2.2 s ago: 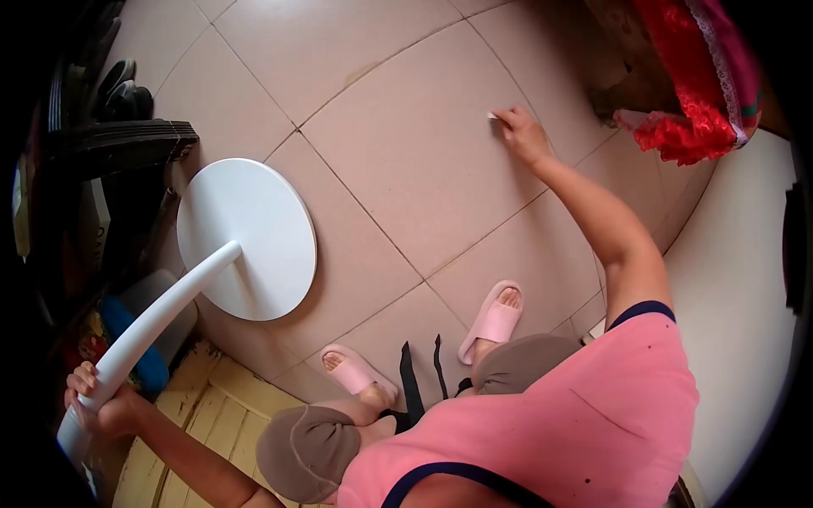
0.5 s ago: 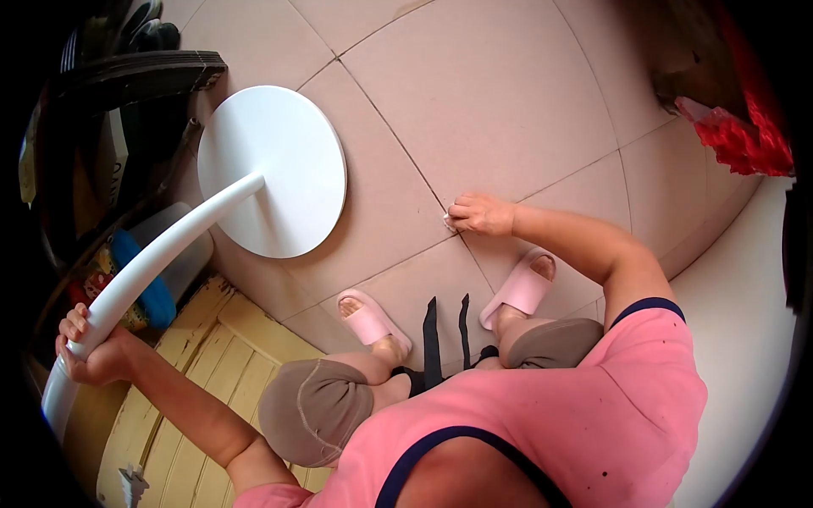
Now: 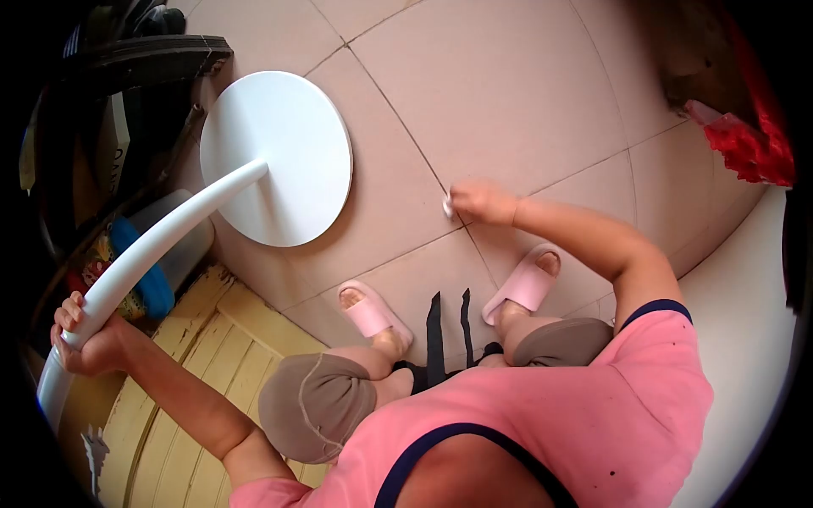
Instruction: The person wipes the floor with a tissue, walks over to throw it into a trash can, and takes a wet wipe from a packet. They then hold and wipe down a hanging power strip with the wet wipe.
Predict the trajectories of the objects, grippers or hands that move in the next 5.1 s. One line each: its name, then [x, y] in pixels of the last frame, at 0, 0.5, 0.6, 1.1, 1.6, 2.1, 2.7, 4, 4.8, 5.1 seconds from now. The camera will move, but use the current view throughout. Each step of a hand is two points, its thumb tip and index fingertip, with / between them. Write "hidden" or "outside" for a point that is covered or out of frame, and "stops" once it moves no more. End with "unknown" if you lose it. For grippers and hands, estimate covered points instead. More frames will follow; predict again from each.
crumpled white tissue: [447, 206] [452, 226] [454, 215] [452, 209] [477, 127] [474, 104] [535, 52] [432, 70] [439, 127] [480, 72]
right hand: [461, 211]/[457, 206] [466, 229]/[463, 224] [470, 218]/[464, 214] [466, 213]/[463, 211] [489, 132]/[483, 125] [477, 110]/[478, 109] [535, 55]/[535, 52] [448, 78]/[444, 74] [447, 131]/[449, 126] [480, 75]/[475, 79]

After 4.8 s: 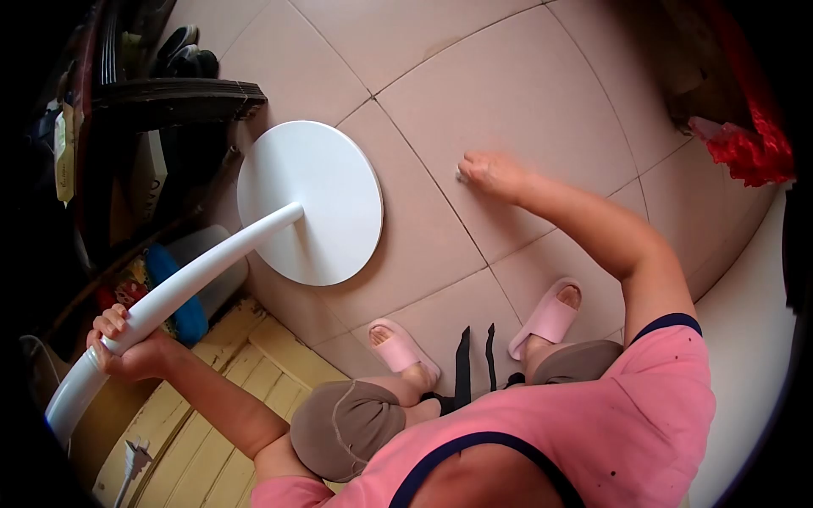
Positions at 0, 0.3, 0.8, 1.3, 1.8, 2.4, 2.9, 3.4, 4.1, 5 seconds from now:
crumpled white tissue: [460, 175] [494, 121] [453, 137] [466, 236] [455, 143] [464, 227] [419, 271] [424, 293] [490, 193] [415, 196]
left hand: [99, 342]/[102, 333] [100, 337]/[107, 332] [98, 338]/[102, 331] [100, 338]/[105, 330] [102, 335]/[105, 331] [105, 334]/[103, 323] [91, 347]/[97, 303] [90, 344]/[100, 309] [102, 329]/[101, 319] [95, 337]/[111, 325]
right hand: [468, 178]/[469, 173] [494, 123]/[490, 128] [465, 143]/[461, 140] [482, 242]/[477, 238] [455, 147]/[453, 136] [477, 234]/[474, 228] [431, 275]/[429, 270] [437, 298]/[436, 295] [499, 196]/[499, 194] [419, 203]/[411, 184]

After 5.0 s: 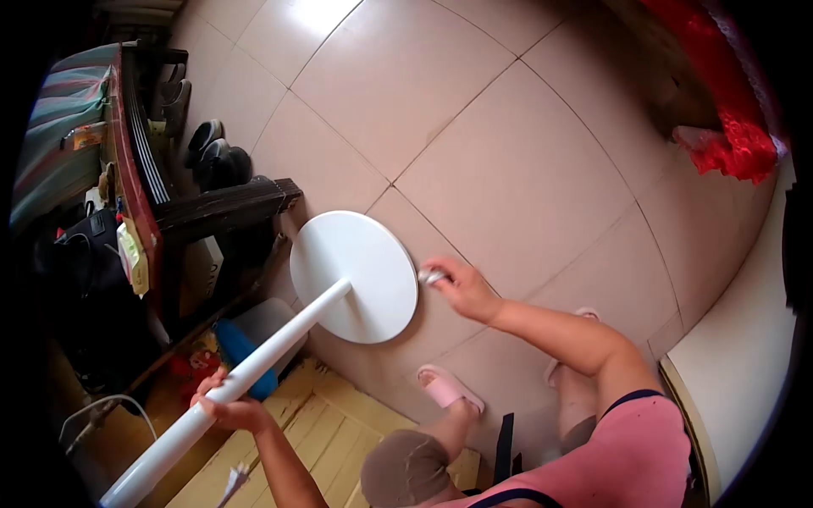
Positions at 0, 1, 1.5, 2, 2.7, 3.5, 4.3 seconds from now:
crumpled white tissue: [432, 276] hidden hidden hidden hidden outside outside

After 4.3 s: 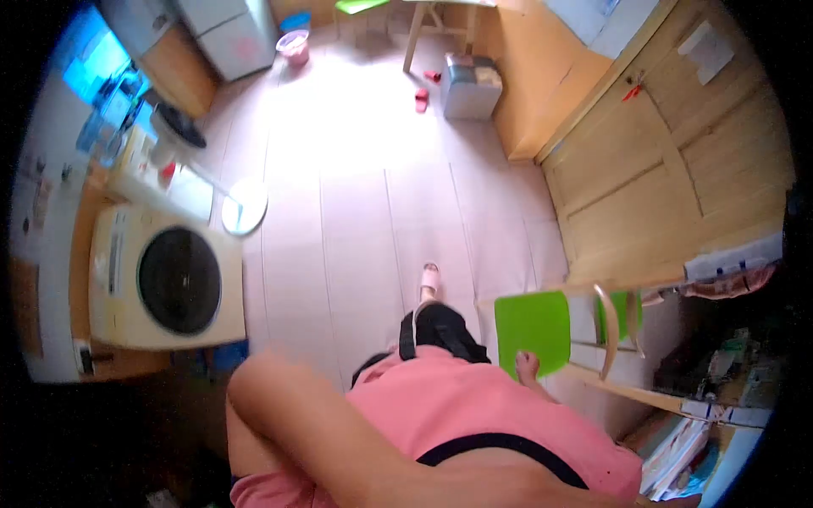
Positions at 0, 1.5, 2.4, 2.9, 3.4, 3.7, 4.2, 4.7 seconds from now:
crumpled white tissue: [522, 359] [313, 13] hidden hidden hidden hidden hidden hidden
right hand: [517, 352]/[517, 355] [314, 12]/[312, 13] [333, 41]/[336, 44] outside outside/[172, 7] [123, 235]/[142, 254] [333, 505]/[341, 503] outside

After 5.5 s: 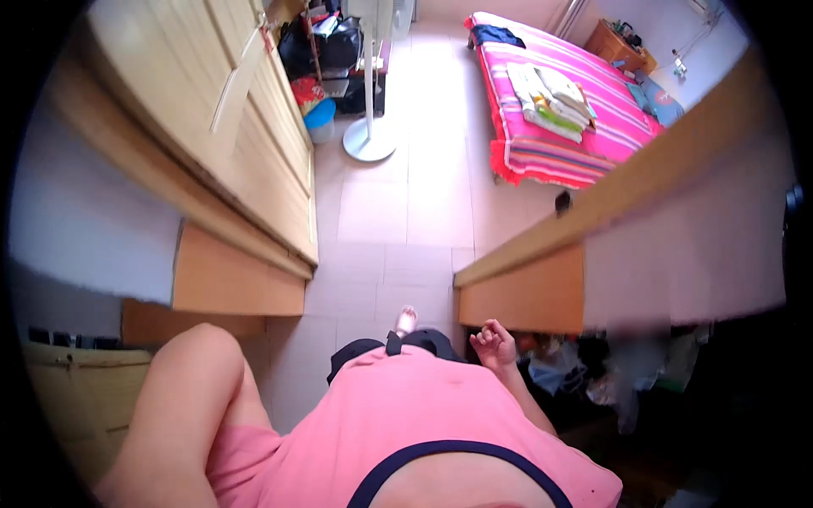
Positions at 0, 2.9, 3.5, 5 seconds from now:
right hand: [495, 322]/[489, 325] [437, 2]/[437, 3] [450, 22]/[450, 23] [363, 60]/[366, 62]

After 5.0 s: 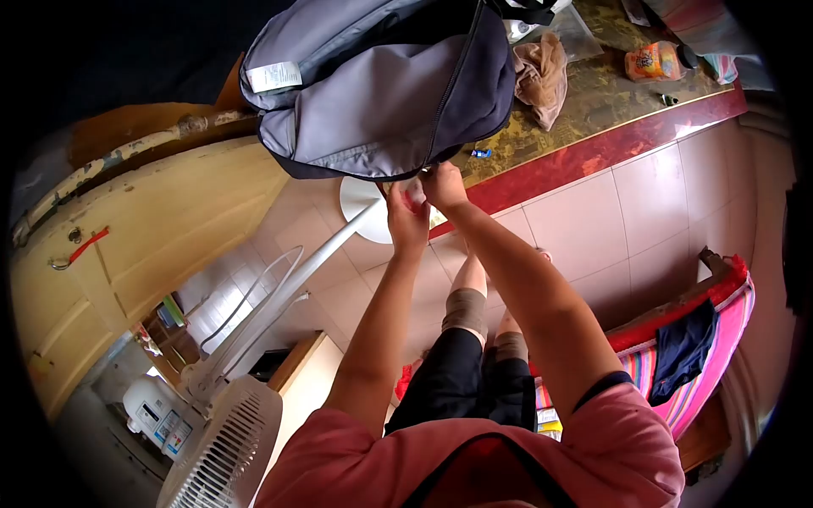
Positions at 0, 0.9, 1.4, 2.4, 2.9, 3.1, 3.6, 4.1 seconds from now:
wet wipe packet with flip lid: [419, 203] [421, 200] [425, 198] [445, 212] [447, 211] [446, 211] [432, 200] [429, 210]
white wet wipe: hidden hidden [413, 191] [450, 253] [521, 325] [530, 337] [525, 331] [583, 399]
left hand: [425, 196]/[403, 176] [398, 196]/[396, 195] [418, 196]/[415, 194] [419, 254]/[417, 249] [426, 204]/[436, 175] [423, 206]/[431, 162] [418, 237]/[418, 198] [618, 398]/[620, 359]
right hand: [417, 171]/[428, 171] [549, 235]/[549, 224] [545, 299]/[543, 292] [525, 292]/[529, 273] [524, 299]/[518, 297] [529, 309]/[523, 308] [528, 312]/[522, 311] [589, 383]/[603, 359]

